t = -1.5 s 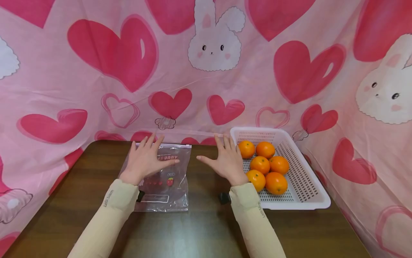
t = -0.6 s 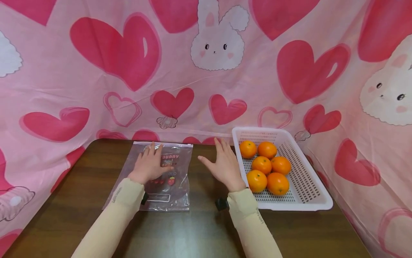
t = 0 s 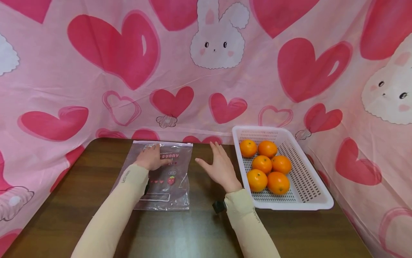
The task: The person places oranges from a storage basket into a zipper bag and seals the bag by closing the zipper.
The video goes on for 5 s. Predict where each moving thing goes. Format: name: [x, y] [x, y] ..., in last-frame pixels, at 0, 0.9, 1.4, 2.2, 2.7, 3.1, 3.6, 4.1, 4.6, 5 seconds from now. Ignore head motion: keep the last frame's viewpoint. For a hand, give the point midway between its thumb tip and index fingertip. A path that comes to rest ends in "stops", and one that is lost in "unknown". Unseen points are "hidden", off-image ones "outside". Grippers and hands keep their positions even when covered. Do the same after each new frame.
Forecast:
clear plastic zipper bag: [154, 177] [157, 178] [156, 178] [149, 172] [157, 158] [162, 160] [163, 168] [158, 172] stops
left hand: [163, 154] [163, 160] [162, 158] [162, 152] [165, 152] [167, 154] [166, 163] [162, 169] [159, 164] [165, 164]

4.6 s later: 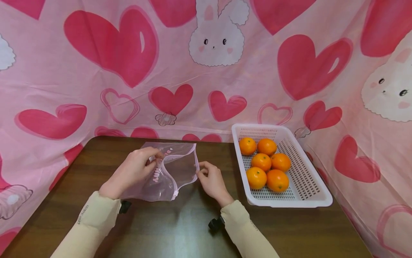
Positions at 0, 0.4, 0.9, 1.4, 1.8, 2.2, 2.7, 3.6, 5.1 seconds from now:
clear plastic zipper bag: [160, 171] [160, 171] [160, 170] [161, 162] [165, 165] [168, 162] [168, 162] [164, 163] [161, 165]
left hand: [158, 163] [164, 163] [160, 167] [146, 154] [158, 158] [156, 153] [163, 153] [163, 156] [162, 158]
right hand: [195, 171] [194, 170] [195, 169] [198, 174] [196, 169] [198, 169] [194, 165] [207, 154] [261, 145]

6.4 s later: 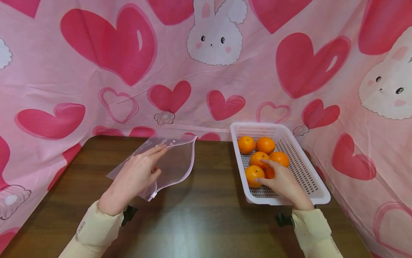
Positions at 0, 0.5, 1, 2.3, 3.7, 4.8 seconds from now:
orange: [254, 176] [254, 176] [255, 175] [256, 175] [264, 159] [262, 148]
right hand: [260, 171] [259, 173] [256, 176] [256, 174] [267, 157] [266, 146]

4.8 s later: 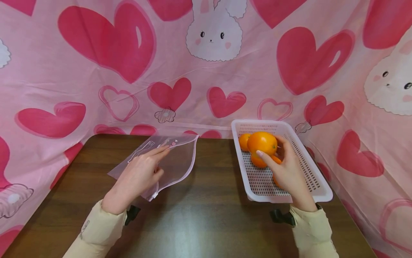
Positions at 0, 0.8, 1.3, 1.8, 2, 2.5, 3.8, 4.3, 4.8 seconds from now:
orange: [262, 145] [249, 141] [236, 143] [220, 147] [216, 148] [205, 155] [184, 166] [177, 167] [176, 168]
left hand: [164, 158] [166, 158] [168, 156] [170, 157] [169, 157] [171, 159] [174, 160] [175, 156] [178, 157]
right hand: [266, 143] [254, 140] [240, 143] [224, 146] [220, 147] [208, 156] [184, 167] [176, 168] [176, 168]

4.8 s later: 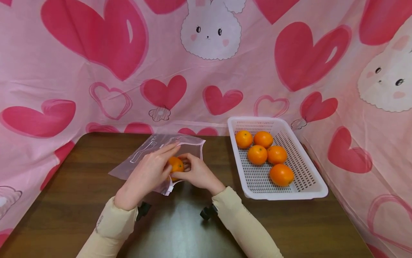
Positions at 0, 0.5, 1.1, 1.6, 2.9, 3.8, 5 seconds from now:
orange: [173, 168] hidden hidden hidden [154, 158] stops
left hand: [175, 156] [174, 158] [173, 159] [168, 156] [158, 147] stops
right hand: [173, 168] [167, 170] [165, 171] [177, 166] [243, 150] [279, 146] [293, 154]

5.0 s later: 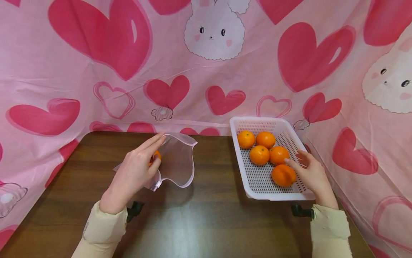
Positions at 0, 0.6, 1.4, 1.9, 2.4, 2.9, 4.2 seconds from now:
orange: [284, 176] [284, 176] [283, 176] [283, 175] [283, 172] [286, 167] [281, 154]
left hand: [161, 147] [162, 149] [164, 150] [164, 150] [164, 151] [165, 151] [169, 152]
right hand: [296, 155] [292, 162] [283, 174] [283, 174] [284, 170] [289, 164] [284, 150]

